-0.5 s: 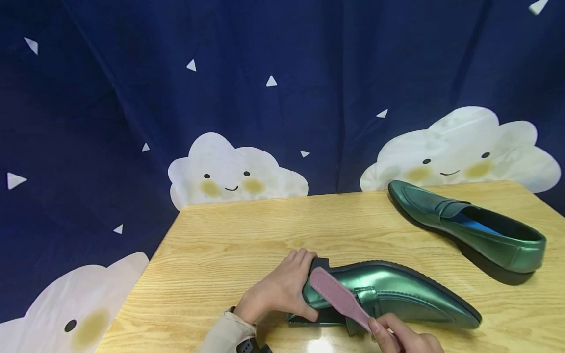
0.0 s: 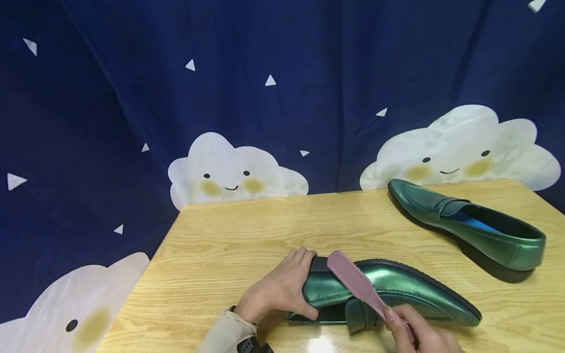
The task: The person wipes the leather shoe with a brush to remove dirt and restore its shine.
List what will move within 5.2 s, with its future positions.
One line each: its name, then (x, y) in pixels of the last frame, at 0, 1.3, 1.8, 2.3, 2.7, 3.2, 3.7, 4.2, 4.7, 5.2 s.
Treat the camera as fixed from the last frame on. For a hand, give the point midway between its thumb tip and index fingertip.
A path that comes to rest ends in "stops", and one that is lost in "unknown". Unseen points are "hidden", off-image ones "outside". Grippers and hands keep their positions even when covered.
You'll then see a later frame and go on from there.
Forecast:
pink shoe brush: (360, 285) (332, 312) (332, 309) (331, 315) (332, 314) (340, 303) (343, 288) (334, 306) (335, 299) (339, 291)
right hand: (389, 311) (357, 340) (361, 335) (339, 327) (346, 322) (350, 324) (351, 310) (345, 315) (343, 314) unknown

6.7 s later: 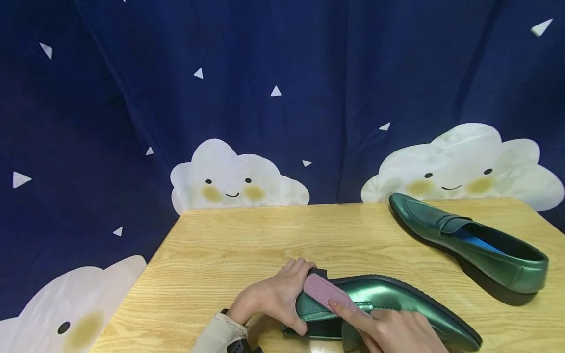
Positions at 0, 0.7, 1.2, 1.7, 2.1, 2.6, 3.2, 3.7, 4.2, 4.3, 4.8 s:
pink shoe brush: (336, 299) (329, 312) (334, 305) (334, 302) (332, 309) (337, 298) (344, 291) (337, 298) (332, 308) (337, 298) (334, 302)
right hand: (344, 321) (338, 331) (342, 326) (344, 325) (341, 327) (346, 319) (350, 312) (347, 319) (340, 329) (347, 322) (345, 324)

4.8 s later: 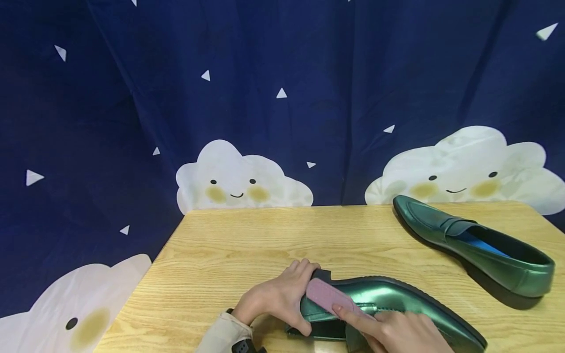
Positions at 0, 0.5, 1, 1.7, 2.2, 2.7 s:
pink shoe brush: (338, 303) (338, 308) (336, 314) (337, 315) (342, 316) (360, 294)
right hand: (349, 325) (348, 330) (343, 336) (343, 338) (344, 342) (375, 318)

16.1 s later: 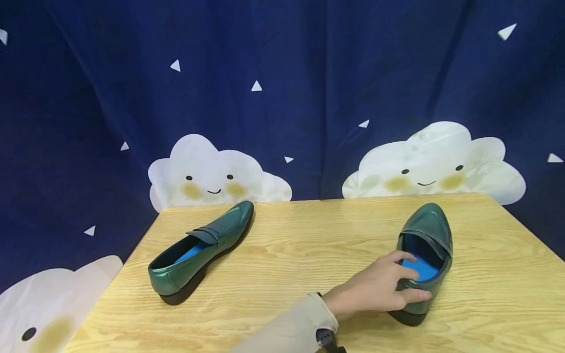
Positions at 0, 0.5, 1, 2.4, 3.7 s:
metallic green loafer: (425, 260) (410, 303) (392, 301) stops
pink shoe brush: hidden hidden (373, 346) (341, 314) (338, 311)
left hand: (424, 291) (357, 290) (323, 274) (331, 297) (326, 298)

